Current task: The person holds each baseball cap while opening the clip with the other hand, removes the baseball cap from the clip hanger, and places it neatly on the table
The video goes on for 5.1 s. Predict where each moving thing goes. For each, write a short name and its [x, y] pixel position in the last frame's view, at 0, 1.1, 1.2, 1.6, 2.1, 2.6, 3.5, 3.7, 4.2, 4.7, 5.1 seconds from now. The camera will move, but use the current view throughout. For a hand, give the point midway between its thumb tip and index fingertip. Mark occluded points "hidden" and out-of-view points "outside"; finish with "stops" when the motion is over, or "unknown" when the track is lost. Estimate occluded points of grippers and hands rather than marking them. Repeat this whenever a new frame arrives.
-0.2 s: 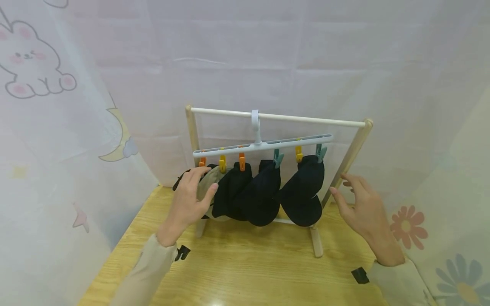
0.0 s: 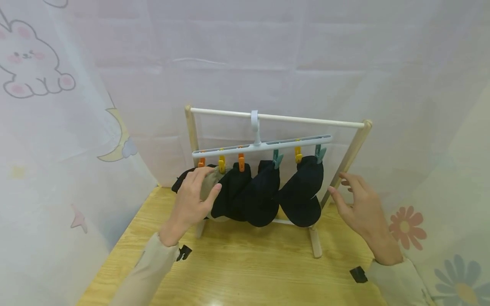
left hand: [222, 178] [257, 172] [260, 171] [277, 170] [288, 167] [300, 169] [314, 174] [316, 174] [316, 171] stops
right hand: [341, 183] [335, 165] [334, 164] [333, 159] [332, 155] [330, 151] [324, 149] stops

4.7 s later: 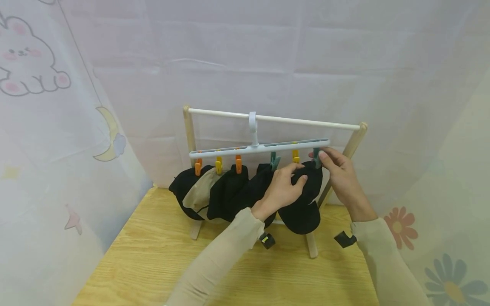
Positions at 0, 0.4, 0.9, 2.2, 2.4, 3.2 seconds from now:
black baseball cap with white R logo: [305, 197] [307, 198] [307, 198] [307, 203] [303, 207] [299, 215]
left hand: [312, 171] [312, 171] [313, 172] [312, 176] [311, 178] [304, 185]

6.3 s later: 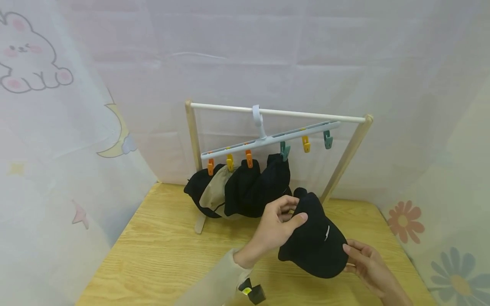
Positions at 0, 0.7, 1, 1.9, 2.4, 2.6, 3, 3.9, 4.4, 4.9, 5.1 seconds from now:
black baseball cap with white R logo: [314, 239] [315, 251] [308, 253] [284, 260] [272, 258] [268, 257] [259, 254] [245, 259] [231, 260] [222, 256] [223, 255]
left hand: [310, 210] [305, 227] [296, 233] [267, 236] [252, 233] [248, 235] [237, 234] [221, 242] [209, 241] [201, 236] [201, 236]

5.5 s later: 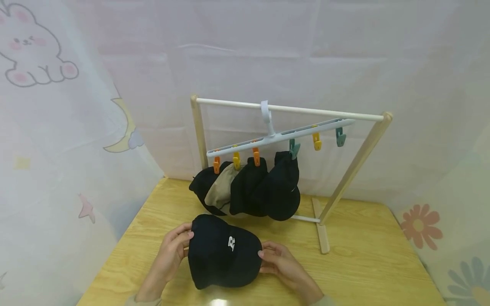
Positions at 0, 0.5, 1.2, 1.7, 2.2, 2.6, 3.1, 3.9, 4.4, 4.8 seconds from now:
left hand: [200, 231] [198, 230] [200, 230] [202, 229] [202, 231] [199, 231] [200, 223] [228, 211] [243, 201] [254, 194]
right hand: [262, 254] [258, 253] [256, 254] [257, 252] [259, 257] [259, 257] [264, 253] [291, 218] [298, 201] [301, 189]

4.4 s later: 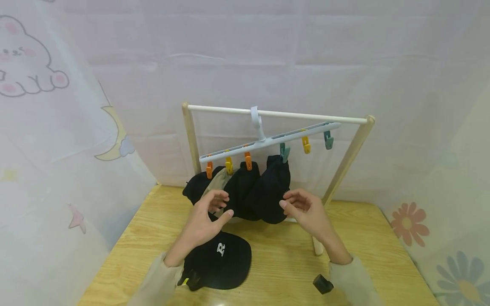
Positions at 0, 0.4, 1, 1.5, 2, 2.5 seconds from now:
left hand: [235, 205] [246, 197] [260, 191] [268, 186] [274, 181] [278, 175]
right hand: [289, 203] [292, 191] [293, 174] [296, 160] [293, 150] [290, 147]

